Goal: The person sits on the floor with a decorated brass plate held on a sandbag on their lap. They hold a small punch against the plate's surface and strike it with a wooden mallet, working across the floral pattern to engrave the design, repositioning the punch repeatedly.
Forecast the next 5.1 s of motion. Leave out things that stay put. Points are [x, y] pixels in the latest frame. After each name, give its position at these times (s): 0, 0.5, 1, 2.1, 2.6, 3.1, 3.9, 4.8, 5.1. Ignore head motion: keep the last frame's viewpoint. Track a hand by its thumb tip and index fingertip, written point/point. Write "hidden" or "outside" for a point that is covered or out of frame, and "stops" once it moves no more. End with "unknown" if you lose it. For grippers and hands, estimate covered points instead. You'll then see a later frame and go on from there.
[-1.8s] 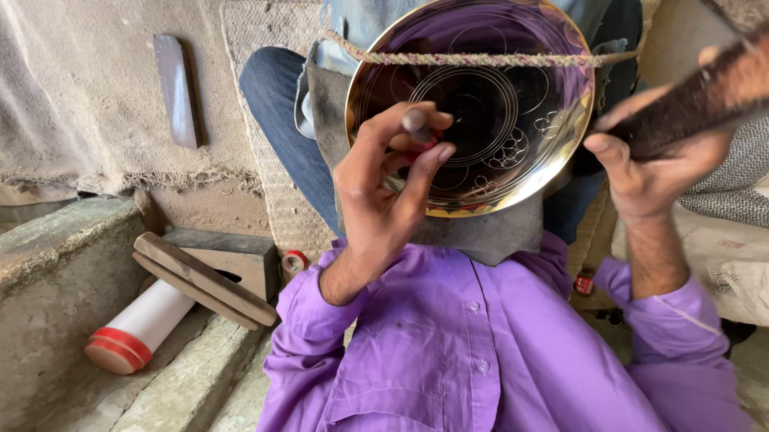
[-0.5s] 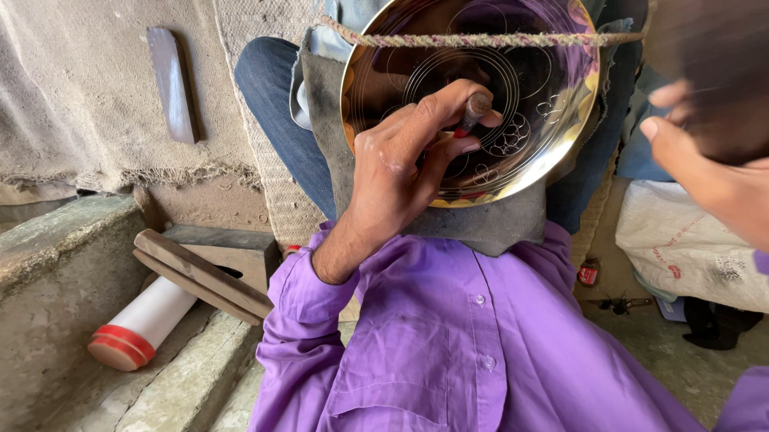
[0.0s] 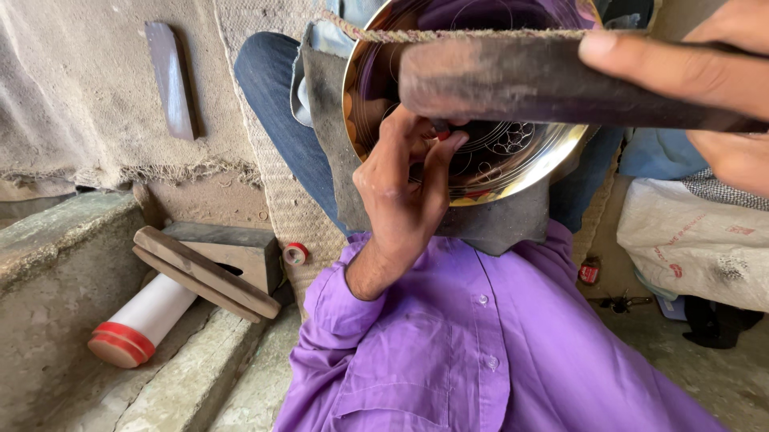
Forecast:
metal punch with red band: [442, 130] [422, 134] [473, 107] [517, 161] [526, 151] [518, 142] [413, 136] [434, 131] [457, 115]
dark wooden mallet: [571, 82] [552, 68] [686, 53] [599, 176] [706, 208] [622, 151] [540, 94] [548, 80] [594, 69]
left hand: [451, 132]/[425, 94] [446, 137]/[405, 118] [475, 131]/[473, 94] [486, 182]/[552, 135] [484, 170]/[561, 129] [476, 170]/[539, 113] [428, 135]/[389, 112] [454, 133]/[415, 108] [474, 132]/[455, 89]
right hand: [683, 94]/[617, 54] [654, 112]/[571, 83] [703, 117]/[701, 90] [619, 208]/[652, 179] [637, 209]/[722, 169] [625, 195]/[685, 151] [646, 96]/[566, 48] [652, 92]/[603, 28] [657, 109]/[635, 27]

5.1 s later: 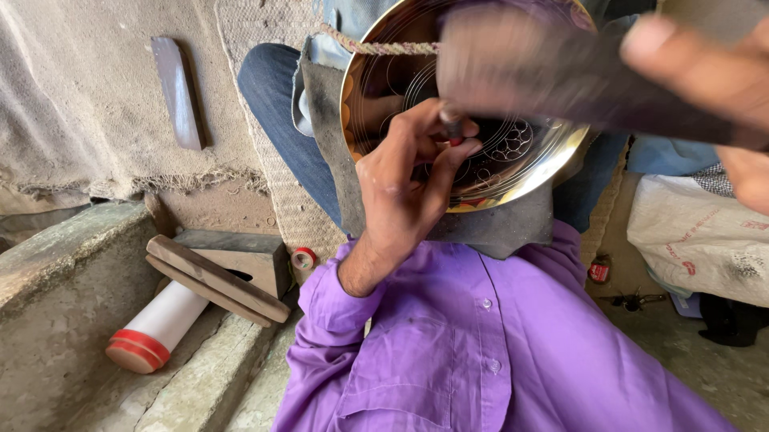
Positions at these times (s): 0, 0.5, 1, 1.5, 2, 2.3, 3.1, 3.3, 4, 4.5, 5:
metal punch with red band: [453, 127] [527, 145] [535, 185] [493, 130] [468, 125] [428, 130] [424, 133] [431, 134] [524, 160] [516, 206] [517, 129]
dark wooden mallet: [589, 78] [667, 157] [609, 196] [684, 134] [584, 115] [569, 65] [577, 59] [581, 58] [651, 164] [586, 225] [678, 248]
left hand: [470, 143]/[450, 103] [497, 165]/[553, 112] [503, 196]/[570, 168] [474, 156]/[498, 98] [464, 146]/[478, 103] [443, 144]/[426, 107] [447, 145]/[411, 115] [453, 146]/[421, 112] [501, 180]/[545, 130] [488, 216]/[559, 201] [502, 161]/[533, 100]
right hand: [655, 115]/[627, 37] [659, 208]/[702, 143] [612, 221]/[633, 201] [657, 193]/[737, 152] [654, 166]/[630, 90] [671, 139]/[638, 56] [676, 106]/[610, 46] [689, 125]/[629, 51] [637, 220]/[691, 162] [591, 225]/[622, 234] [585, 210]/[622, 205]

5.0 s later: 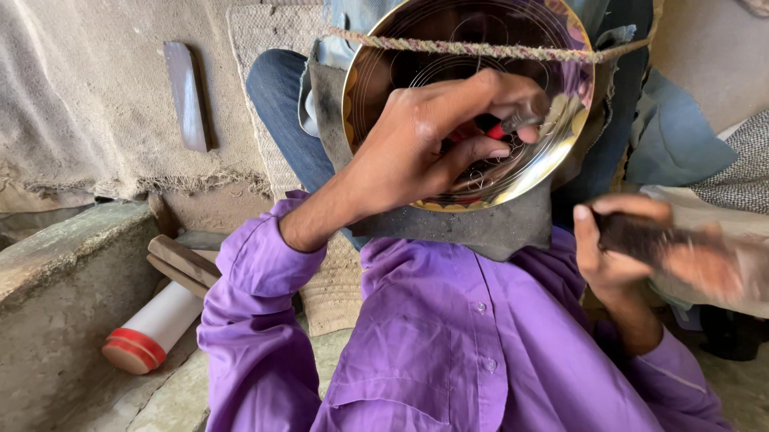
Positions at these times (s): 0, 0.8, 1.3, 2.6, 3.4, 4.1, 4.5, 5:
metal punch with red band: [514, 121] [536, 165] [528, 152] [477, 122] [534, 186] [527, 162] [487, 131] [432, 135]
dark wooden mallet: [673, 248] [678, 197] [698, 156] hidden [611, 208] [664, 174] [632, 104] [558, 97]
left hand: [500, 153]/[529, 92] [507, 180]/[571, 146] [500, 174]/[546, 123] [483, 143]/[478, 98] [501, 197]/[568, 168] [498, 182]/[552, 142] [469, 155]/[485, 108] [449, 148]/[427, 110]
right hand: [582, 212]/[618, 206] [640, 229]/[684, 236] [644, 206]/[692, 171] [671, 173]/[688, 129] [612, 231]/[661, 217] [616, 209]/[693, 171] [642, 173]/[671, 92] [659, 116]/[606, 58]

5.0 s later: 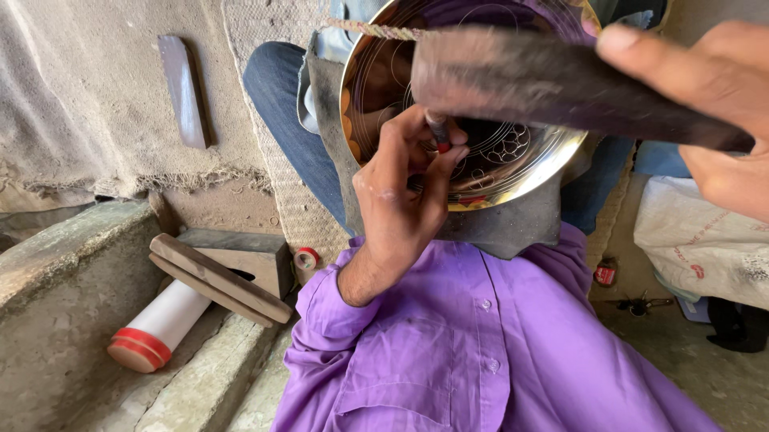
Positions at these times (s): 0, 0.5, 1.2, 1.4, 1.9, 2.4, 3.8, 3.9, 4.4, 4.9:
metal punch with red band: [439, 132] [503, 137] [536, 170] [534, 196] [529, 192] [522, 206] [518, 151] [513, 152] [431, 124] [397, 135]
dark wooden mallet: [571, 90] [659, 97] [705, 164] [629, 210] [605, 223] [594, 231] [718, 200] [609, 162] [581, 74] [525, 54]
left hand: [456, 146]/[433, 107] [494, 162]/[501, 110] [511, 192]/[557, 147] [499, 211]/[567, 184] [493, 213]/[568, 191] [494, 218]/[566, 208] [496, 175]/[545, 123] [485, 177]/[530, 123] [442, 145]/[427, 104] [425, 145]/[385, 117]
right hand: [679, 109]/[626, 48] [709, 164]/[717, 120] [627, 220]/[677, 176] [608, 230]/[663, 205] [595, 225]/[651, 227] [600, 248]/[624, 240] [651, 208]/[715, 179] [623, 202]/[661, 159] [658, 144]/[601, 80] [640, 79]/[564, 35]

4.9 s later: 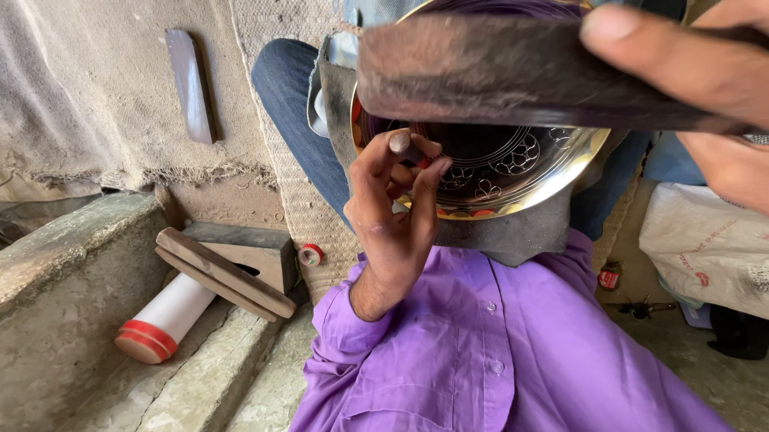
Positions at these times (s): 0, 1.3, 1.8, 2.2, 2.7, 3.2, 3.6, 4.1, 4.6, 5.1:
metal punch with red band: [411, 151] [524, 178] [533, 215] [526, 195] [464, 142] [404, 143] [420, 154] [500, 146] [519, 196] [518, 177]
dark wooden mallet: [547, 74] [654, 164] [703, 295] [650, 222] [580, 138] [548, 91] [548, 109] [694, 108] [695, 244] [654, 192]
left hand: [438, 161]/[399, 134] [493, 195]/[547, 151] [500, 222]/[575, 211] [491, 213]/[558, 180] [463, 161]/[476, 124] [433, 152]/[399, 128] [439, 152]/[409, 120] [478, 170]/[507, 123] [484, 207]/[555, 187] [485, 211]/[536, 160]
right hand: [665, 104]/[589, 61] [639, 210]/[708, 163] [623, 254]/[728, 267] [600, 234]/[638, 224] [654, 189]/[632, 129] [665, 135]/[605, 73] [657, 132]/[601, 59] [646, 185]/[687, 100] [610, 243]/[724, 225] [607, 227]/[646, 212]

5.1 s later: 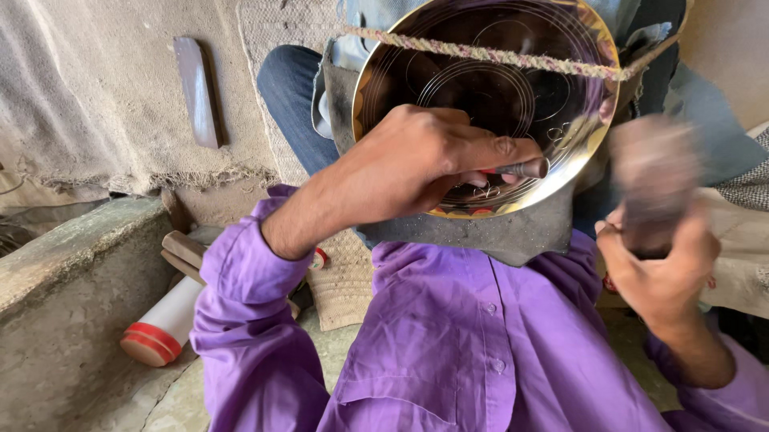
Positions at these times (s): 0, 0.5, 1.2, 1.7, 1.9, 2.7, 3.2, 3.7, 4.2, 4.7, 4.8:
metal punch with red band: [519, 168] [429, 124] [401, 134] [437, 128] [479, 127] [522, 156] [499, 115] [460, 103] [444, 150] [345, 59] [360, 35]
dark wooden mallet: [655, 186] [562, 124] [543, 76] [559, 75] [653, 74] [722, 190] [655, 174] [672, 90] outside [736, 4] outside
engraved brass plate: [485, 104] [485, 104] [485, 104] [485, 104] [485, 104] [485, 104] [485, 104] [486, 111] [487, 114] [486, 126] [486, 128]
left hand: [487, 203]/[537, 150] [439, 145]/[426, 115] [431, 142]/[390, 118] [452, 145]/[434, 129] [475, 144]/[481, 106] [480, 166]/[556, 132] [467, 136]/[519, 90] [468, 119]/[483, 84] [466, 152]/[453, 121] [343, 64]/[331, 25] [356, 54]/[348, 9]
right hand: [609, 222]/[647, 205] [645, 171]/[610, 98] [657, 105]/[582, 65] [672, 124]/[594, 77] [663, 140]/[674, 46] [637, 218]/[737, 183] [600, 207]/[677, 159] [576, 169]/[678, 91] [628, 96]/outside [621, 134]/[724, 27] [619, 140]/[732, 18]

